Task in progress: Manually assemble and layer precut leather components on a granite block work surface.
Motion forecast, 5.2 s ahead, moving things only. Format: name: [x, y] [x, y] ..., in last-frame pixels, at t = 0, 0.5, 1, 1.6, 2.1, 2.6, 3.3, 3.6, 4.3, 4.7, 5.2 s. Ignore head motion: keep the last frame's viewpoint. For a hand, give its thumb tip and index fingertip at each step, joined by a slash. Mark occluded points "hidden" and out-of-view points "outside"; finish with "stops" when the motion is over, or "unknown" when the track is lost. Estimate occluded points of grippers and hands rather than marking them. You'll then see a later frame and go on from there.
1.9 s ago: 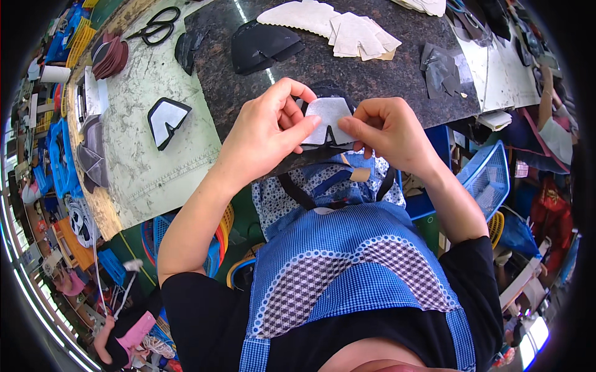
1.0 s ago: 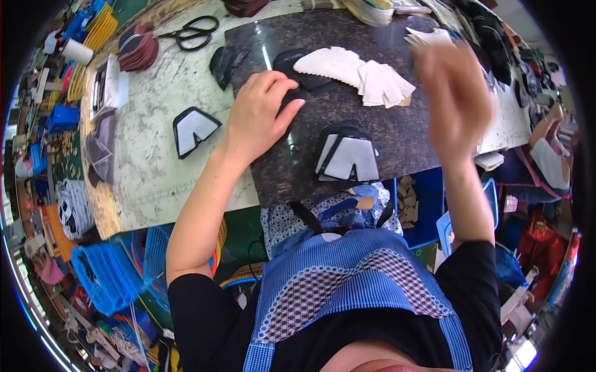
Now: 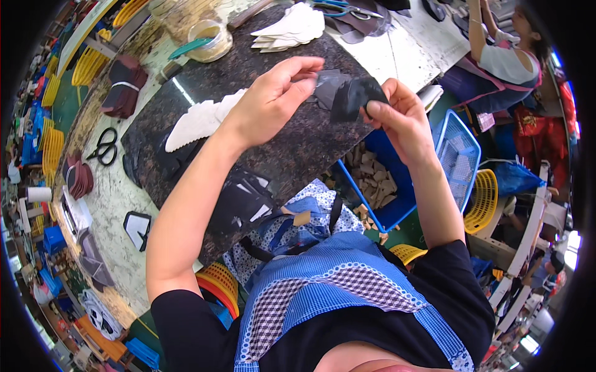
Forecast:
grey notched reinforcement piece: [358, 99] [250, 259] [225, 208] [226, 204] [226, 204] [226, 204] [226, 204] [226, 204] hidden hidden hidden
white notched adhesive piece: hidden hidden [235, 114] [238, 113] [229, 148] [263, 234] [287, 237] [245, 284] [235, 201] stops
tan backing paper: hidden hidden hidden hidden hidden hidden [287, 218] [371, 161] hidden hidden hidden
fanned pile of white adhesive pieces: [209, 117] [209, 117] [209, 117] [209, 117] [209, 117] [209, 117] [209, 117] [209, 117] [209, 117] [212, 112] [245, 69]
left hand: [310, 101]/[323, 74] [248, 248]/[244, 248] [230, 192]/[222, 199] [218, 125]/[221, 95] [239, 138]/[234, 123] [266, 225]/[258, 177] [274, 239]/[281, 252] [238, 292]/[222, 290] [232, 205]/[221, 194] [201, 178]/[170, 179] [182, 163]/[175, 153]
right hand: [368, 107]/[379, 104] [280, 240]/[289, 238] [252, 188]/[268, 189] [254, 110]/[255, 96] [250, 126]/[248, 125] [276, 222]/[283, 232] [295, 208]/[292, 219] [394, 191]/[399, 182] [245, 195]/[272, 198] [233, 134]/[242, 106] [194, 145]/[186, 137]

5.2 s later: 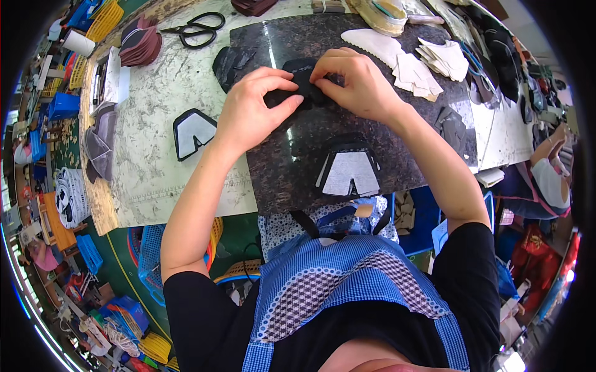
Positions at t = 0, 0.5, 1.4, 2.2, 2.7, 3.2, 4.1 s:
black notched leather piece: [305, 79] [296, 78] [366, 178] stops
grey notched reinforcement piece: [453, 127] [453, 127] [437, 127] [437, 128] [435, 127] [495, 137] [353, 168]
left hand: [295, 100]/[292, 86] [288, 77]/[277, 76] [422, 165]/[435, 147] [409, 164]/[428, 145] [408, 163]/[425, 145] [415, 164]/[429, 144] [340, 172]/[330, 184]
right hand: [319, 92]/[316, 79] [303, 79]/[311, 70] [442, 136]/[450, 120] [441, 134]/[449, 123] [440, 133]/[447, 124] [502, 145]/[500, 144] [366, 158]/[373, 171]

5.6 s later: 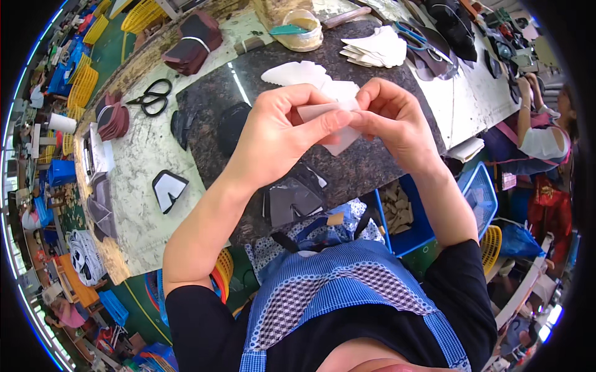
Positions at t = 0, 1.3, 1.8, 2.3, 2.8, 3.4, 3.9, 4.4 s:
white notched adhesive piece: [332, 125] [310, 243] [293, 197] [295, 198] hidden hidden hidden hidden
black notched leather piece: [234, 126] [234, 126] [234, 126] [241, 127] [287, 192] stops
grey notched reinforcement piece: [392, 127] [392, 127] [392, 127] [392, 127] [392, 127] [388, 128] [387, 129] [386, 114]
left hand: [345, 119]/[340, 111] [296, 246]/[286, 238] [285, 201]/[268, 187] [238, 179]/[226, 174] [254, 128]/[246, 123] [364, 121]/[384, 104] [360, 119]/[385, 99] [361, 115]/[385, 103]
right hand: [355, 111]/[357, 111] [328, 249]/[338, 244] [304, 197]/[332, 200] [246, 128]/[249, 119] [319, 212]/[314, 199] [388, 135]/[392, 117] [385, 130]/[391, 115] [399, 123]/[402, 118]

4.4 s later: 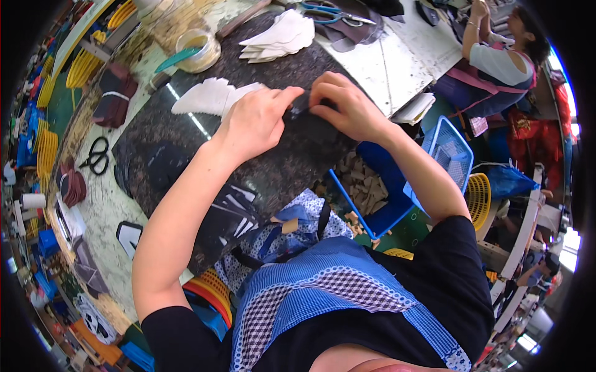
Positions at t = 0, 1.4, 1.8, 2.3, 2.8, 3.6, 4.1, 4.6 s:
grey notched reinforcement piece: [303, 105] [213, 224] [215, 230] stops
white notched adhesive piece: hidden [227, 122] [246, 111] [248, 110] [242, 102] [218, 216] [254, 264] [227, 286]
left hand: [275, 116]/[296, 95] [208, 228]/[204, 240] [237, 165]/[233, 148] [247, 161]/[241, 143] [247, 164]/[242, 144] [224, 200]/[225, 192] [250, 285]/[253, 296] [216, 284]/[213, 282]
right hand: [319, 109]/[320, 103] [229, 210]/[252, 203] [252, 107]/[252, 87] [253, 111]/[261, 92] [250, 86]/[246, 84] [231, 193]/[234, 193] [286, 210]/[283, 215] [283, 248]/[305, 240]

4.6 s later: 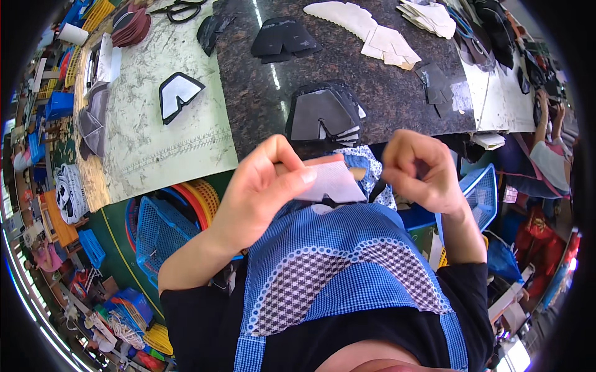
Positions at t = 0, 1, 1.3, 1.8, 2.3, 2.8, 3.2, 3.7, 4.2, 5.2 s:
white notched adhesive piece: [326, 182] [323, 115] [323, 115] [323, 115] hidden hidden hidden hidden hidden hidden
black notched leather piece: [283, 37] [283, 37] [282, 40] [284, 33] [329, 110] stops
grey notched reinforcement piece: [435, 86] [435, 86] [435, 86] [435, 86] [435, 86] [437, 94] [486, 82] [268, 21] [340, 188] [340, 105]
left hand: [308, 175]/[298, 173] [282, 86]/[255, 78] [272, 80]/[263, 73] [283, 74]/[277, 60] [299, 34]/[293, 28] [406, 77]/[422, 75] [414, 78]/[426, 74] [262, 35]/[276, 44] [325, 188]/[314, 195] [367, 63]/[367, 53]
right hand: [386, 177]/[409, 180] [318, 57]/[338, 55] [293, 35]/[299, 32] [298, 24]/[302, 20] [379, 124]/[387, 104] [434, 107]/[445, 88] [493, 93]/[491, 92] [362, 134]/[365, 90] [363, 180]/[366, 179] [391, 50]/[392, 33]

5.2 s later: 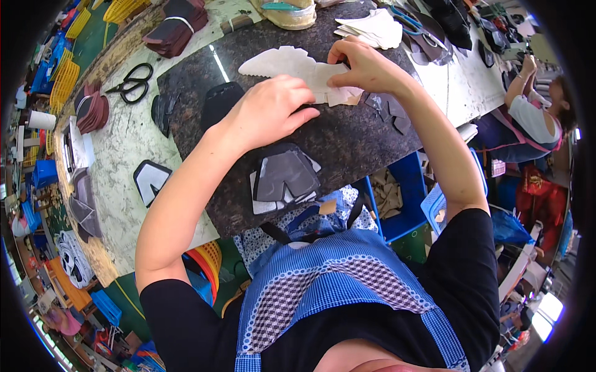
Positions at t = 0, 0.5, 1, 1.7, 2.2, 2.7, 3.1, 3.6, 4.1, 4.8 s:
white notched adhesive piece: [330, 79] [372, 36] [316, 79] [275, 145] [305, 242] [281, 300] [286, 184] [285, 171] [290, 174] hidden
black notched leather piece: [222, 104] [222, 104] [222, 104] [222, 104] [222, 104] [222, 104] [222, 104] [222, 104] [225, 105] [274, 173]
left hand: [310, 110]/[308, 99] [310, 111]/[308, 100] [301, 74]/[293, 67] [258, 132]/[260, 129] [311, 227]/[304, 167] [261, 301]/[249, 304] [276, 187]/[263, 173] [279, 172]/[263, 155] [208, 157]/[201, 170] [228, 88]/[223, 99]
right hand: [335, 81]/[333, 60] [376, 34]/[374, 32] [341, 63]/[330, 67] [283, 125]/[278, 126] [320, 222]/[322, 233] [391, 195]/[398, 200] [308, 200]/[327, 214] [303, 177]/[332, 188] [237, 109]/[236, 100] [398, 115]/[402, 99]

